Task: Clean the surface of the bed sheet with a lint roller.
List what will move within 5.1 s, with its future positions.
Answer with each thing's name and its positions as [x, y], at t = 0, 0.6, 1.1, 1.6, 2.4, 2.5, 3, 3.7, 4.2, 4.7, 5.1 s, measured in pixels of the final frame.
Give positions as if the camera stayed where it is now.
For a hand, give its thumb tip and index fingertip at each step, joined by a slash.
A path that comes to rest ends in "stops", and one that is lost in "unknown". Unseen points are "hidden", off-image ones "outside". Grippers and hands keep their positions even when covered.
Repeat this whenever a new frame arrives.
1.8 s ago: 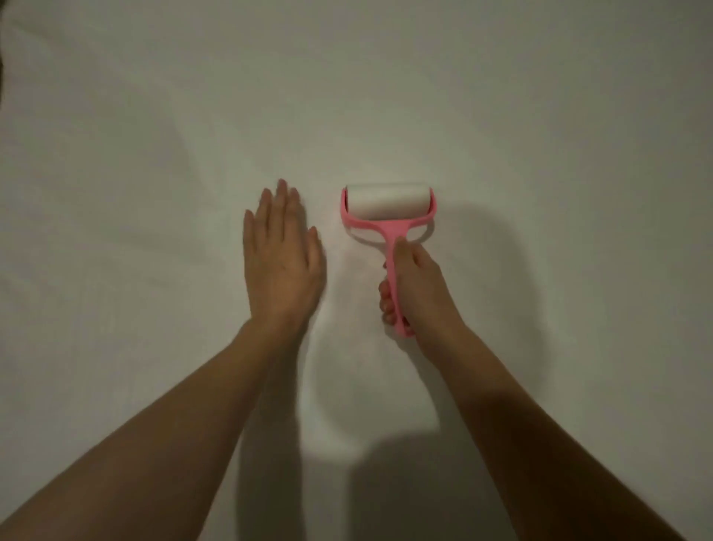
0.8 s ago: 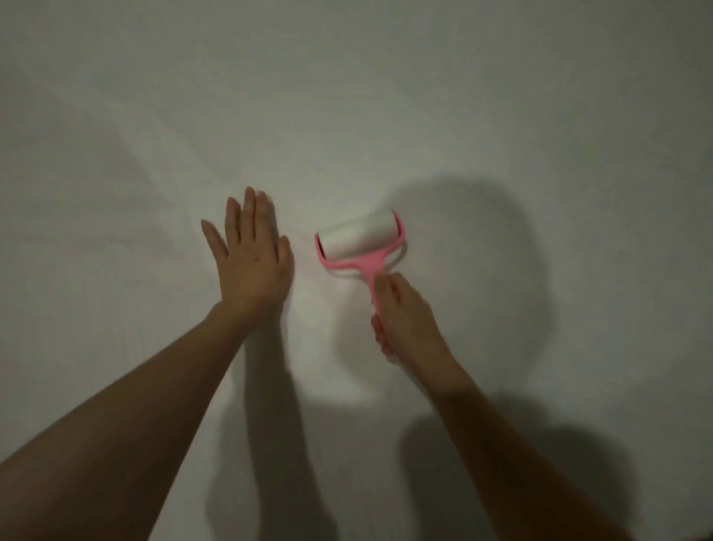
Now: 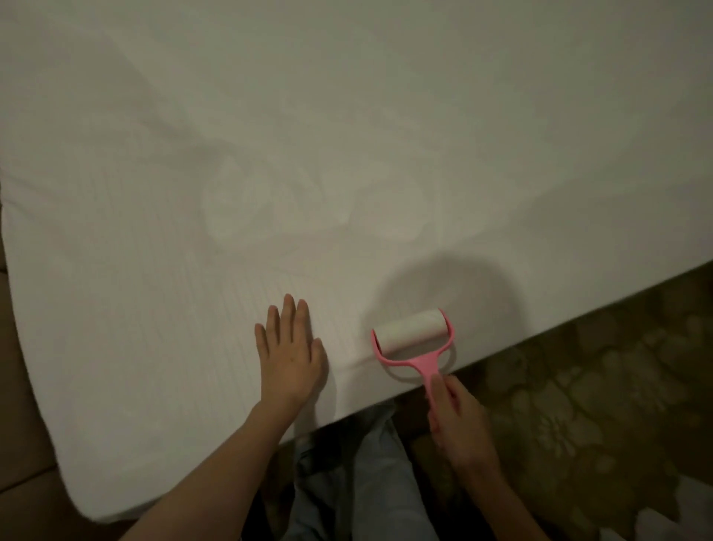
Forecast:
pink lint roller: [419, 352] [336, 124] [276, 9] [365, 101] [540, 357] [538, 344] [462, 197] [329, 11] [381, 70] [513, 220] [552, 280]
left hand: [316, 334]/[298, 299] [292, 139]/[264, 118] [314, 139]/[283, 116] [337, 148]/[311, 148] [420, 342]/[395, 317] [418, 338]/[397, 320] [387, 237]/[369, 225] [361, 152]/[344, 128] [363, 145]/[345, 122] [414, 229]/[393, 208] [431, 253]/[410, 231]
right hand: [428, 380]/[426, 407] [344, 130]/[340, 157] [283, 13]/[286, 40] [376, 108]/[377, 134] [560, 383]/[555, 400] [555, 367]/[549, 382] [467, 204]/[462, 227] [338, 13]/[336, 40] [392, 71]/[388, 101] [525, 230]/[529, 252] [573, 295]/[571, 312]

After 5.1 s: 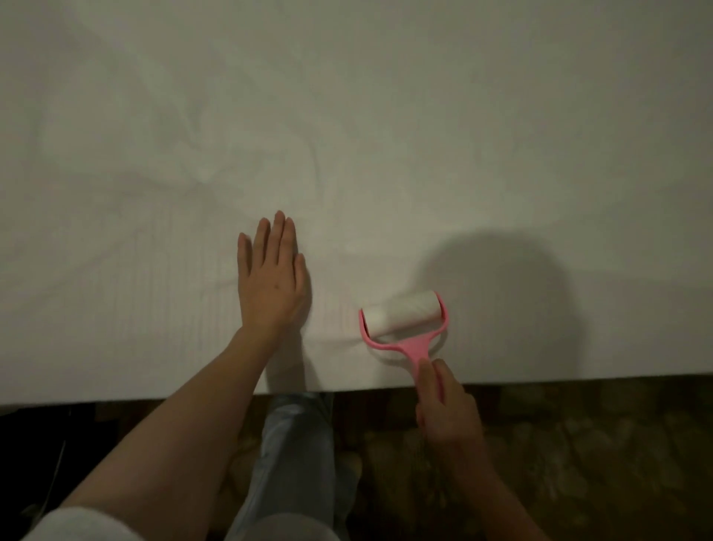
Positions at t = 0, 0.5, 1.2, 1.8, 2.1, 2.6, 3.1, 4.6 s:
pink lint roller: [410, 336] [338, 81] outside [406, 327] [456, 434] [452, 243] outside [564, 394]
left hand: [296, 254]/[285, 220] [261, 117]/[249, 89] [267, 126]/[252, 90] [343, 319]/[341, 283] [354, 381]/[346, 339] [382, 219]/[377, 183] [364, 143]/[345, 111] [459, 336]/[440, 295]
right hand: [420, 362]/[413, 380] [339, 96]/[336, 119] outside/[313, 8] [413, 348]/[404, 366] [468, 467]/[461, 500] [460, 258]/[447, 277] outside [570, 420]/[560, 451]

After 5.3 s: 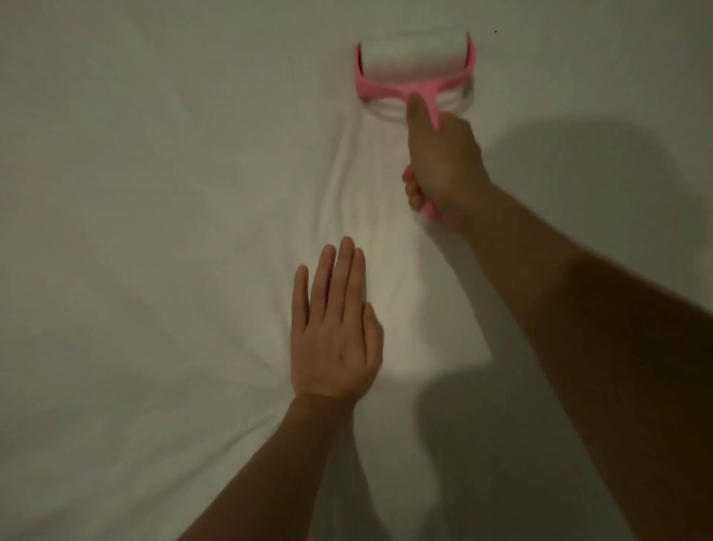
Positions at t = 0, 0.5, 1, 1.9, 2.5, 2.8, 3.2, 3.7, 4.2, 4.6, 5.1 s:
pink lint roller: [418, 83] [425, 117] outside [592, 471] [504, 29] [527, 93] [630, 422] outside [659, 453] [529, 353] [438, 318]
left hand: [361, 304]/[349, 249] [364, 304]/[350, 250] outside/[368, 492] [477, 490]/[447, 423] [467, 278]/[448, 230] [473, 275]/[451, 233] [559, 419]/[527, 364] outside [478, 490]/[451, 432] [356, 386]/[314, 350] [356, 384]/[313, 351]
right hand: [417, 92]/[405, 133] [421, 129]/[412, 167] outside [597, 497]/[571, 509] [506, 34]/[487, 76] [532, 100]/[508, 140] [633, 440]/[631, 491] outside [707, 474]/outside [559, 369]/[577, 400] [471, 307]/[494, 331]

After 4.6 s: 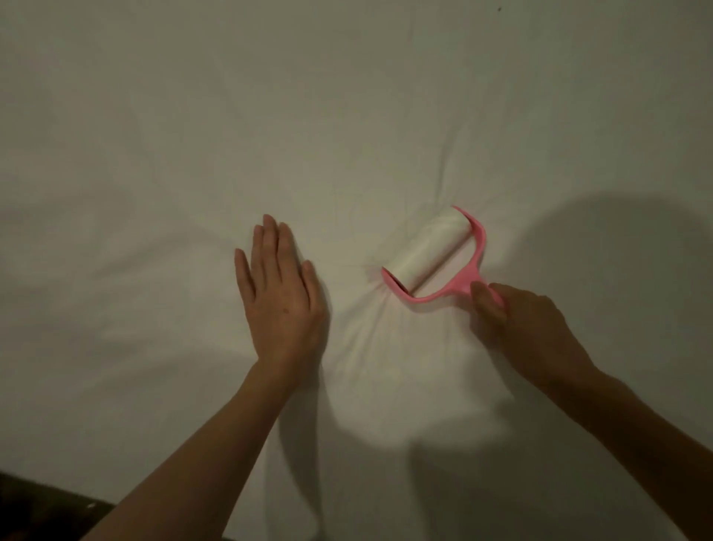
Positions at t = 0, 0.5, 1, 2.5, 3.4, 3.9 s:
pink lint roller: [451, 271] [381, 219] [419, 143] [401, 206] [401, 222] [384, 193]
right hand: [467, 282]/[482, 324] [405, 206]/[428, 247] [449, 129]/[445, 203] [419, 183]/[463, 223] [412, 196]/[431, 231] [401, 177]/[427, 231]

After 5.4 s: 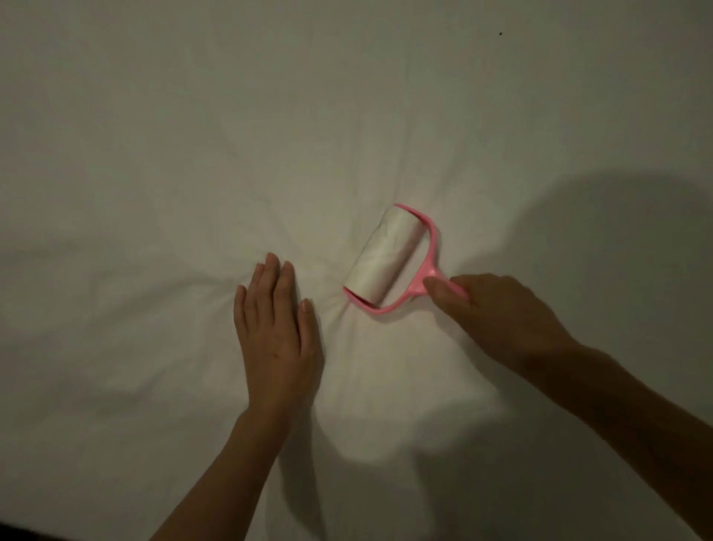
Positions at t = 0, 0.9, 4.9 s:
pink lint roller: [412, 271] [365, 239] hidden
right hand: [424, 273]/[458, 319] [377, 241]/[416, 280] unknown

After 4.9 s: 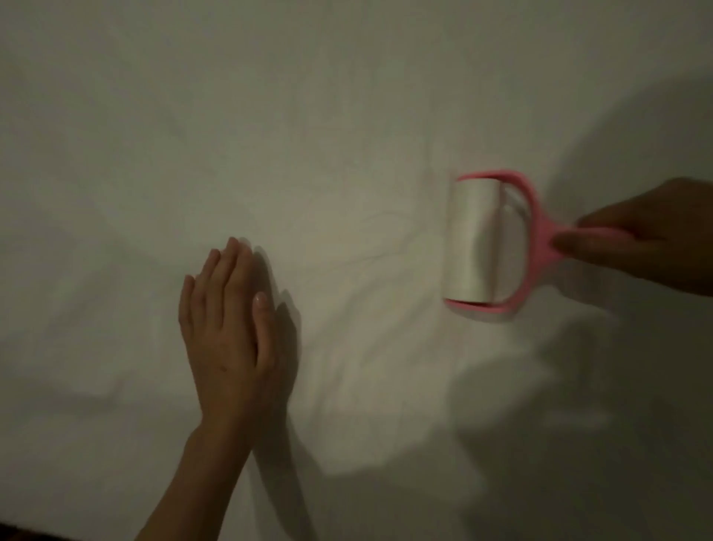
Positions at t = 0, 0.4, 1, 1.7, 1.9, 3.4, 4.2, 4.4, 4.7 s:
pink lint roller: hidden [335, 242] [420, 271] [387, 258] [331, 164] [585, 162] outside outside outside
left hand: [253, 295]/[240, 250] [245, 317]/[234, 261] [247, 315]/[233, 263] [249, 315]/[234, 263] [250, 314]/[235, 260] [452, 318]/[455, 263] [531, 460]/[511, 452] outside outside

